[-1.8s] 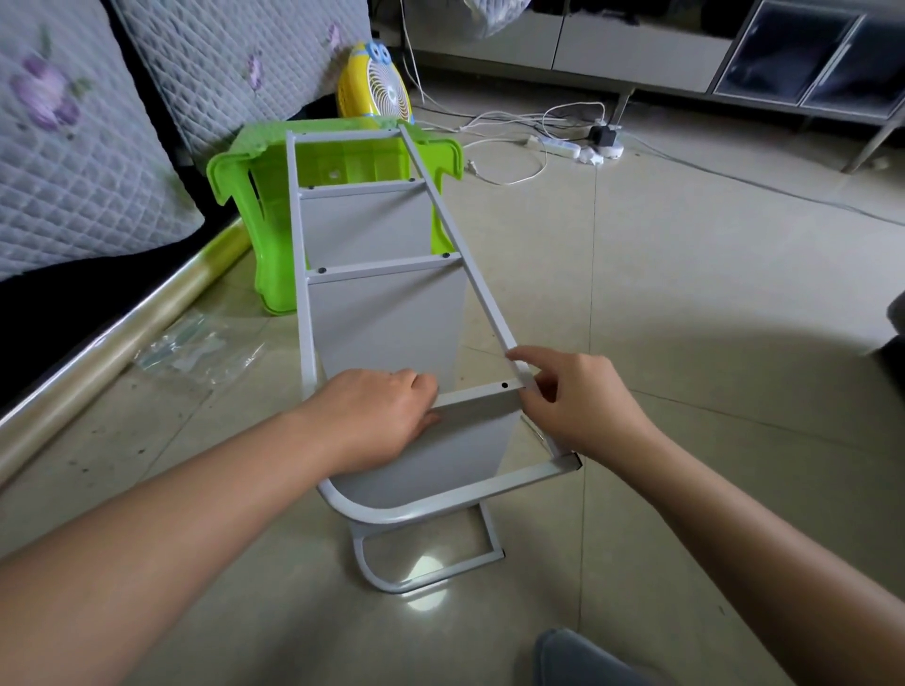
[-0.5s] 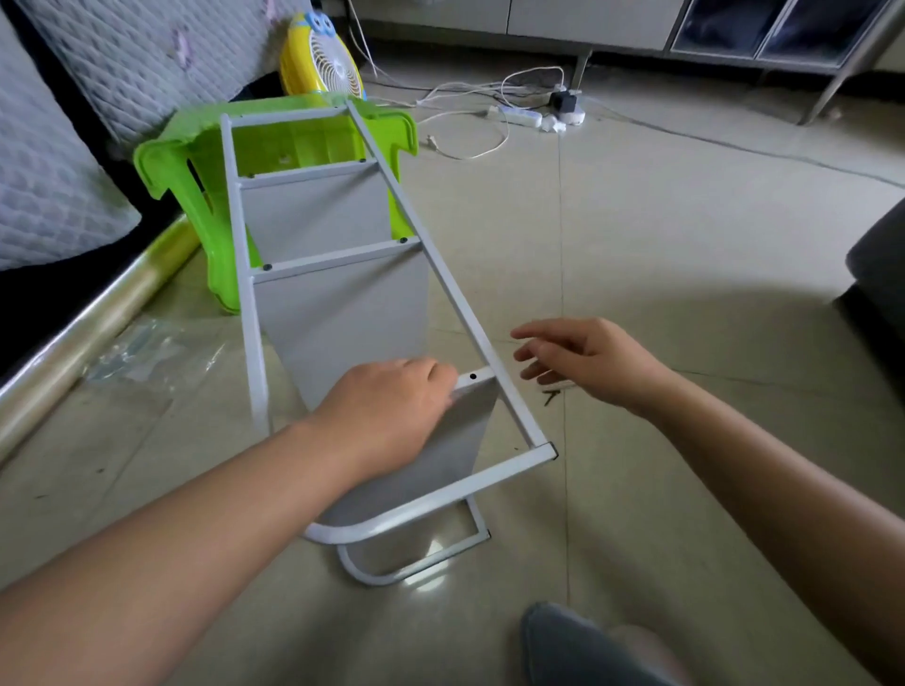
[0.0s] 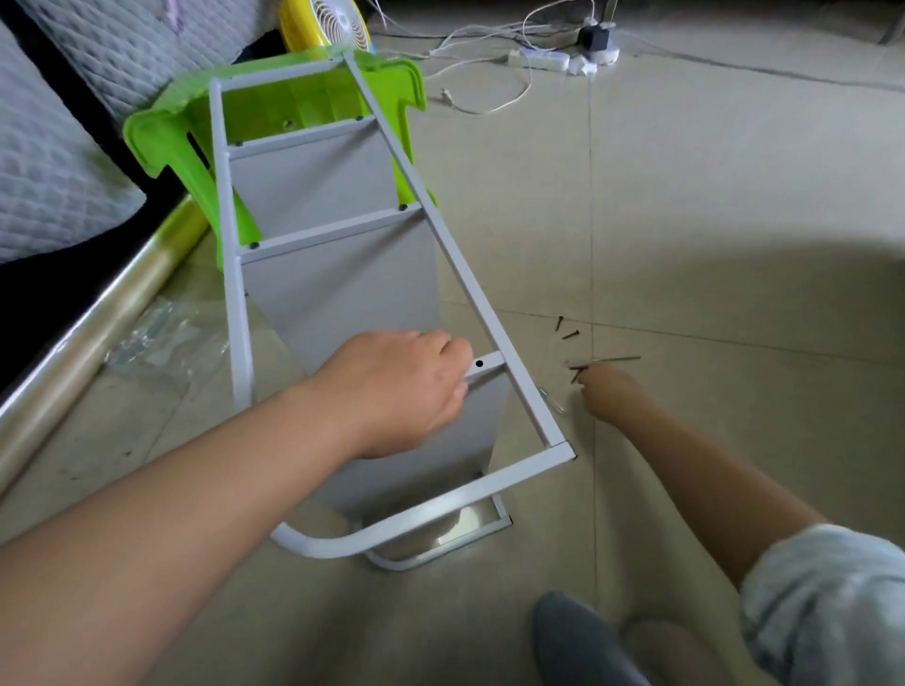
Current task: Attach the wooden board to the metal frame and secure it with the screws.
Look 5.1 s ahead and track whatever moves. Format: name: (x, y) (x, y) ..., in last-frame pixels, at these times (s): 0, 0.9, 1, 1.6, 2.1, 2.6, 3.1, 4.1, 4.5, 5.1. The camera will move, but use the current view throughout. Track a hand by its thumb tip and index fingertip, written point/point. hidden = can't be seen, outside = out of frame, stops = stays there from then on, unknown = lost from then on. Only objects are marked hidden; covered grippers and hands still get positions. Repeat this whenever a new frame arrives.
black screw: hidden hidden hidden (450, 153) (430, 181) (425, 204) (417, 212) (411, 238) (398, 259) (394, 266)
thin metal wrench: (605, 362) (586, 355) stops
left hand: (483, 360)/(469, 346) (448, 373)/(416, 380) (452, 365)/(418, 374) (404, 278)/(407, 278) (393, 260)/(387, 258) (384, 258)/(371, 258) (385, 259)/(356, 272) (351, 276)/(340, 272) (342, 274)/(343, 260) (332, 275)/(337, 256)
right hand: (593, 386)/(583, 386) (578, 400)/(578, 399) (581, 383)/(579, 383) (449, 170)/(444, 167) (434, 191)/(419, 198) (438, 214)/(420, 223) (443, 220)/(421, 222) (435, 233)/(422, 246) (398, 234)/(395, 250) (399, 246)/(397, 257)

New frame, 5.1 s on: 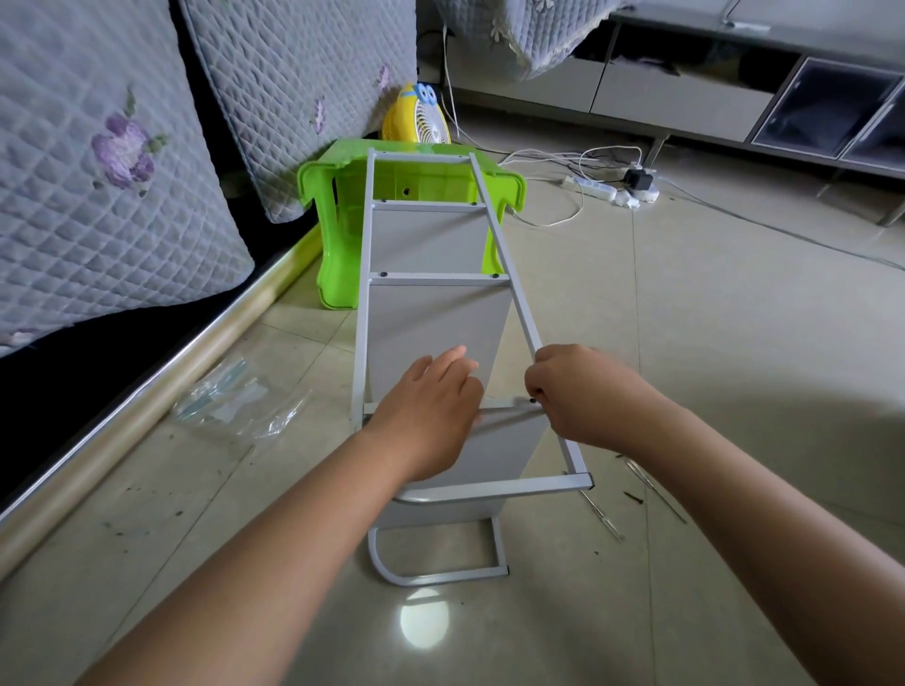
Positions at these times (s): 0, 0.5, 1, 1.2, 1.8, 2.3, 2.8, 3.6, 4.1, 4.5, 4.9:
clear-handled screwdriver: (604, 516) (604, 516) (604, 516) (604, 516) (604, 516) (604, 516) (604, 516) (604, 516) (604, 516) (604, 516) (582, 512)
left hand: (474, 398)/(471, 374) (468, 398)/(456, 385) (462, 396)/(454, 385) (467, 397)/(457, 384) (464, 398)/(454, 390) (468, 400)/(455, 392) (475, 393)/(464, 379) (464, 433)/(436, 439) (452, 442)/(437, 427) (542, 393)/(530, 340) (535, 416)/(534, 350)
right hand: (547, 386)/(535, 390) (539, 387)/(531, 394) (505, 393)/(548, 401) (519, 403)/(511, 377) (515, 382)/(539, 391) (507, 377)/(556, 406) (549, 432)/(538, 423) (530, 399)/(516, 390) (531, 395)/(517, 377) (602, 479)/(604, 478) (599, 543)/(598, 532)

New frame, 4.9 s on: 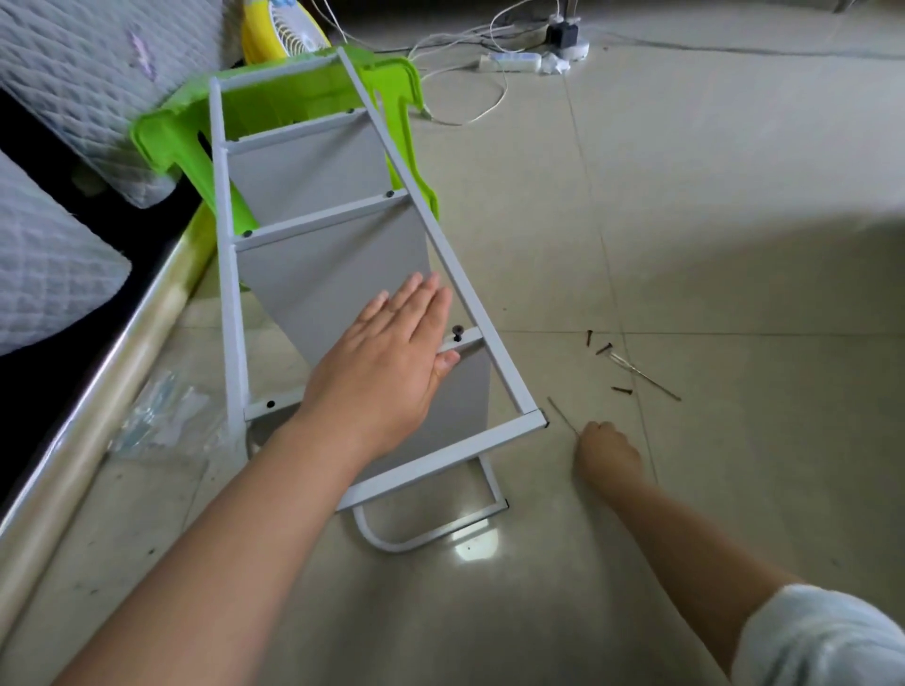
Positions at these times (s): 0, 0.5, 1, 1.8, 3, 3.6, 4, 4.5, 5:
clear-handled screwdriver: (568, 421) (503, 223) hidden hidden hidden hidden (332, 290) hidden (324, 292)
left hand: (450, 349)/(446, 265) (409, 362)/(399, 271) (375, 457)/(393, 322) (399, 435)/(394, 319) (407, 413)/(391, 322) (404, 416)/(391, 324) (398, 434)/(390, 324) (375, 464)/(388, 320) (375, 460)/(394, 319)
right hand: (595, 445)/(592, 434) (518, 228)/(522, 236) (491, 187)/(489, 217) (471, 185)/(472, 214) (428, 204)/(471, 212) (417, 209)/(458, 222) (419, 210)/(464, 216) (380, 209)/(412, 217) (381, 196)/(432, 191)

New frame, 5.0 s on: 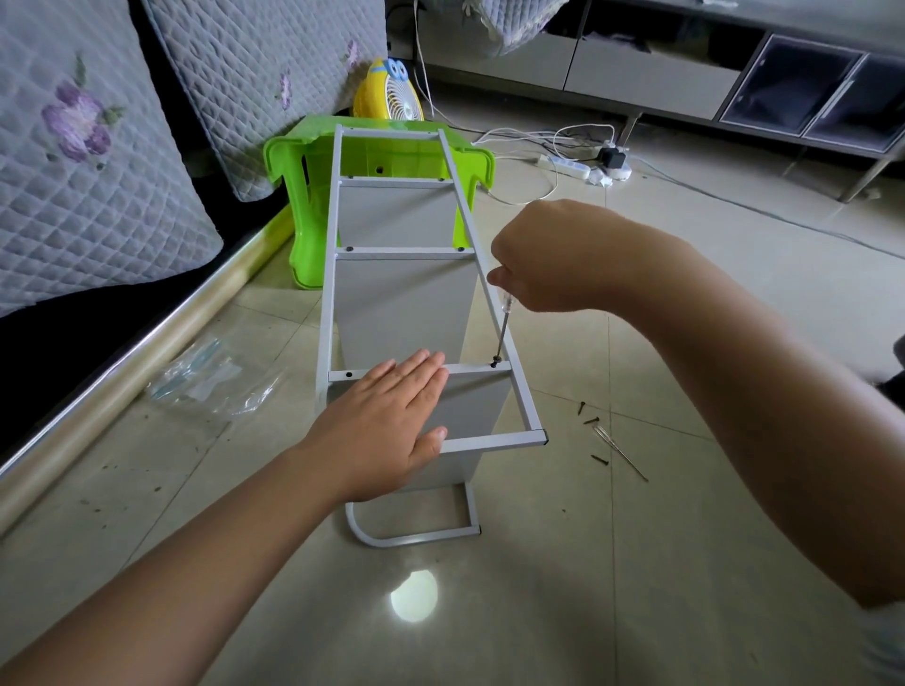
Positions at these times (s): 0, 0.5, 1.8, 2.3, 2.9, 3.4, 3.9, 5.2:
clear-handled screwdriver: (508, 308) (506, 300) (500, 315) (516, 307) (516, 318) (499, 321) (511, 327) (517, 319)
right hand: (485, 261)/(512, 266) (513, 268)/(515, 274) (483, 273)/(499, 265) (520, 276)/(521, 278) (510, 273)/(522, 279) (482, 288)/(489, 278) (507, 293)/(501, 272) (502, 299)/(515, 288)

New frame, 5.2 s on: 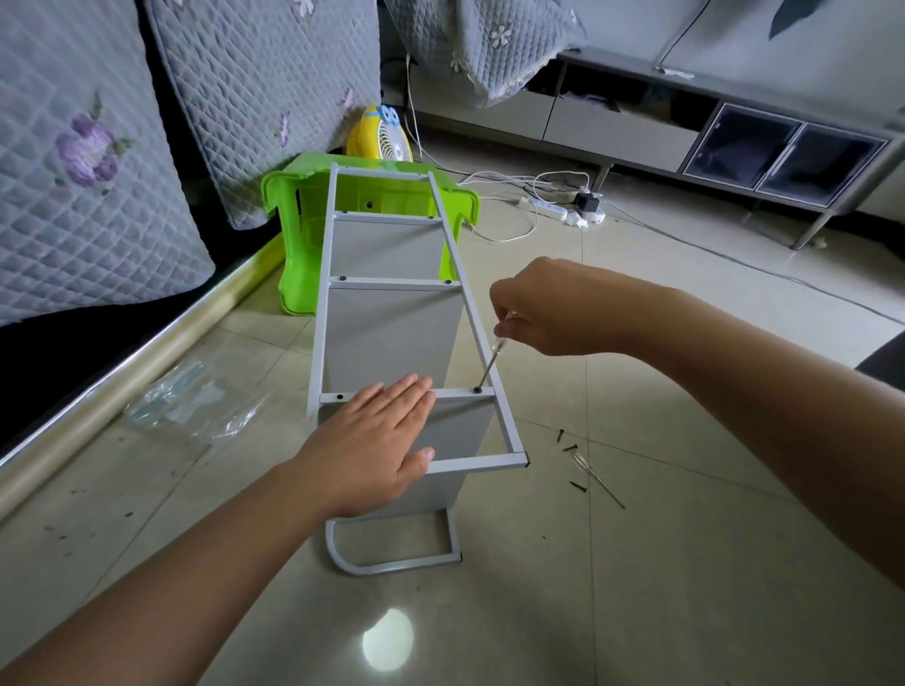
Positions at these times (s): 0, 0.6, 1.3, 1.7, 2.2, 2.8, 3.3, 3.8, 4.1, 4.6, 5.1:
clear-handled screwdriver: (501, 344) (502, 361) (503, 355) (495, 359) (490, 361) (519, 358) (492, 362) (492, 369) (483, 367) (494, 373) (486, 373)
left hand: (427, 446)/(443, 367) (425, 454)/(444, 371) (424, 454)/(444, 370) (426, 458)/(445, 373) (427, 460)/(443, 372) (432, 458)/(442, 378) (427, 462)/(446, 376) (425, 458)/(441, 373) (427, 459)/(442, 375) (439, 458)/(441, 376) (444, 454)/(441, 382)
right hand: (487, 325)/(499, 316) (500, 344)/(507, 337) (519, 331)/(522, 342) (495, 323)/(526, 333) (500, 325)/(495, 333) (526, 329)/(547, 359) (482, 330)/(507, 340) (497, 347)/(517, 352) (478, 338)/(491, 340) (495, 338)/(515, 353) (478, 345)/(483, 337)

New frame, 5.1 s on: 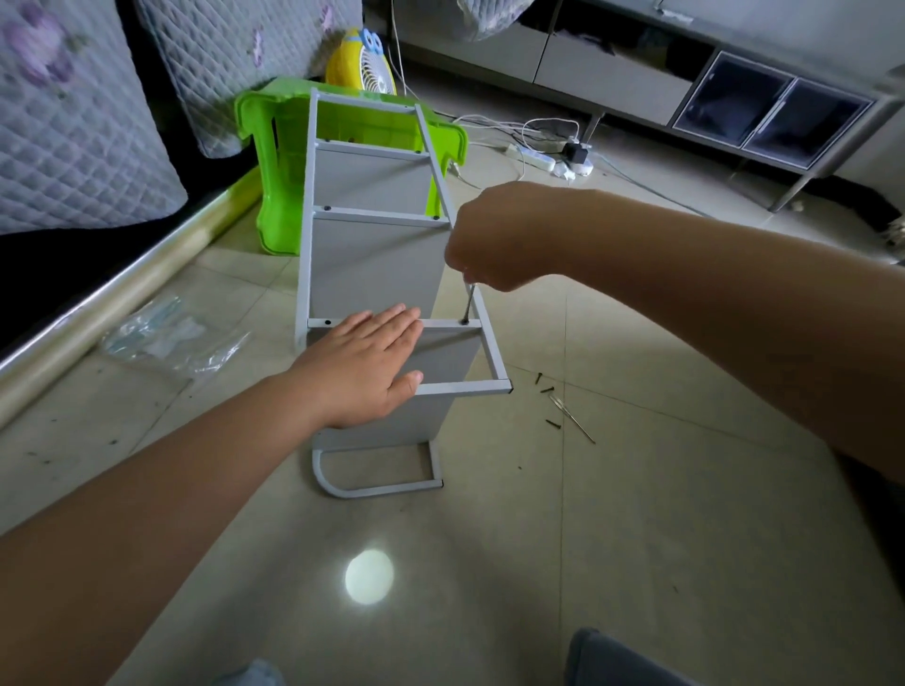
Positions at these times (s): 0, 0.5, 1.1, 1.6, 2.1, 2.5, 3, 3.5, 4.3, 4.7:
clear-handled screwdriver: (471, 291) (480, 298) (476, 291) (468, 305) (480, 285) (479, 298) (478, 299) (477, 290) (490, 294) (485, 294)
left hand: (429, 366)/(426, 305) (426, 365)/(424, 305) (420, 367)/(426, 300) (415, 376)/(427, 305) stops
right hand: (464, 261)/(469, 256) (473, 269)/(493, 269) (470, 258)/(489, 262) (461, 275)/(470, 266) (479, 261)/(497, 276) (471, 262)/(485, 263) (478, 276)/(496, 273) (469, 269)/(481, 284) (501, 270)/(519, 296) (493, 266)/(516, 272)

